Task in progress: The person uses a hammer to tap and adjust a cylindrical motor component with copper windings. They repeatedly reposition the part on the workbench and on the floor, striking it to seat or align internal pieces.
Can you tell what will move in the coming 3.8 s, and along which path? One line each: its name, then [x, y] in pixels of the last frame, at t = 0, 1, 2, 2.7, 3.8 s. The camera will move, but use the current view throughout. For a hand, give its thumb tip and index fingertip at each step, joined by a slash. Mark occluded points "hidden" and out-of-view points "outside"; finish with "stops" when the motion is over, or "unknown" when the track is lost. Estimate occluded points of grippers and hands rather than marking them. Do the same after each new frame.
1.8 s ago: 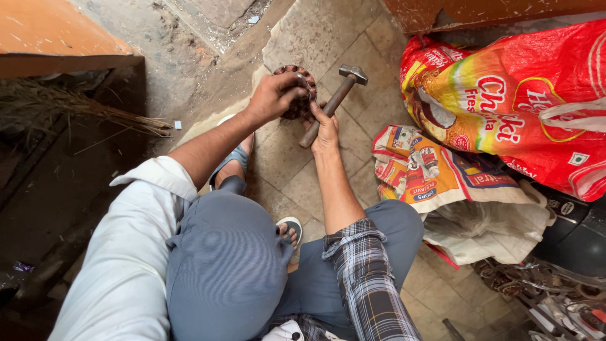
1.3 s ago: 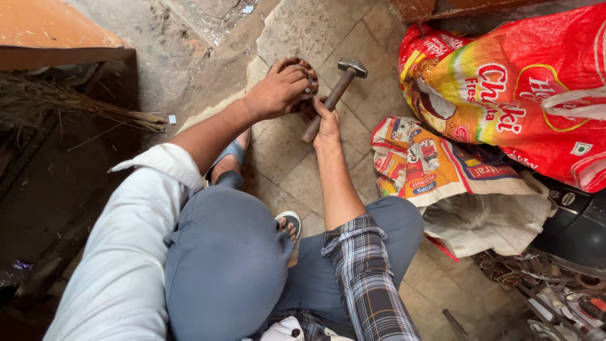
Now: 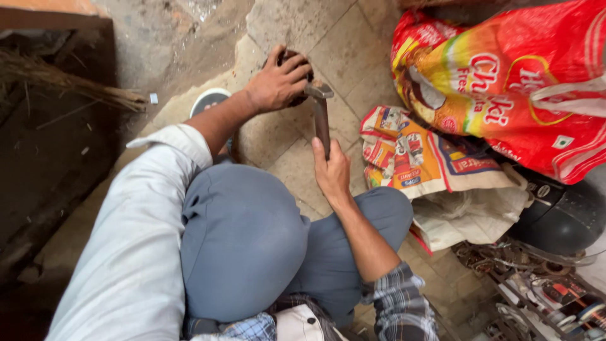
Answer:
round motor stator with copper windings: [292, 78] [291, 69] [274, 51] [305, 75] [295, 86]
hammer with dark handle: [322, 123] [320, 118] [393, 116] [370, 115] [361, 91]
left hand: [302, 93]/[304, 79] [303, 80]/[306, 67] [273, 31]/[272, 25] [290, 43]/[312, 52] [302, 81]/[303, 66]
right hand: [319, 143]/[324, 148] [336, 140]/[339, 139] [378, 131]/[368, 142] [324, 125]/[349, 121] [332, 92]/[344, 83]

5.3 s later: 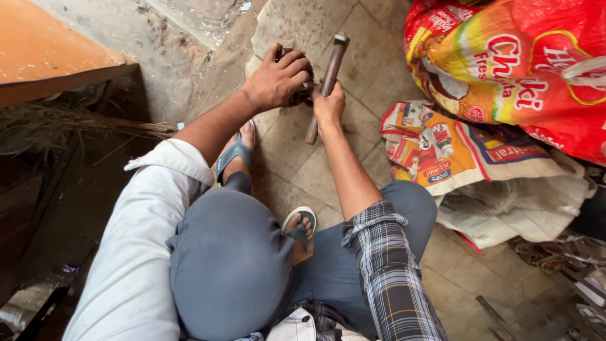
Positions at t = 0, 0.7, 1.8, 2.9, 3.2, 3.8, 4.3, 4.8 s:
round motor stator with copper windings: [293, 79] [283, 74] [286, 71] [290, 78] [289, 80] [287, 76] [286, 77] [274, 56]
hammer with dark handle: [329, 80] [310, 112] [318, 70] [317, 74] [347, 76] [336, 104] [322, 102] [365, 95]
left hand: [299, 89]/[304, 73] [295, 81]/[297, 66] [288, 66]/[288, 58] [299, 75]/[301, 63] [300, 77]/[301, 65] [296, 82]/[296, 69] [297, 79]/[297, 64] [268, 38]/[270, 37]
right hand: [312, 81]/[322, 78] [322, 113]/[332, 114] [295, 84]/[315, 81] [297, 87]/[313, 80] [333, 97]/[344, 90] [340, 129]/[340, 126] [329, 111]/[337, 129] [357, 102]/[352, 116]

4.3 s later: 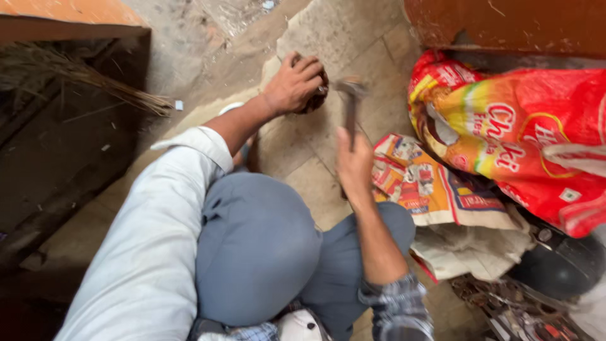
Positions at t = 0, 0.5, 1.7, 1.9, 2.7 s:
round motor stator with copper windings: [310, 87] [300, 65] [163, 127] [164, 166] outside
hammer with dark handle: [349, 121] [389, 125] [337, 95] [325, 86] [325, 86]
left hand: [320, 92]/[324, 79] [301, 46]/[301, 46] [153, 100]/[194, 99] [165, 121]/[201, 127] outside
right hand: [347, 130]/[349, 148] [374, 129]/[364, 140] [305, 96]/[313, 84] [314, 99]/[325, 86] [123, 146]/outside

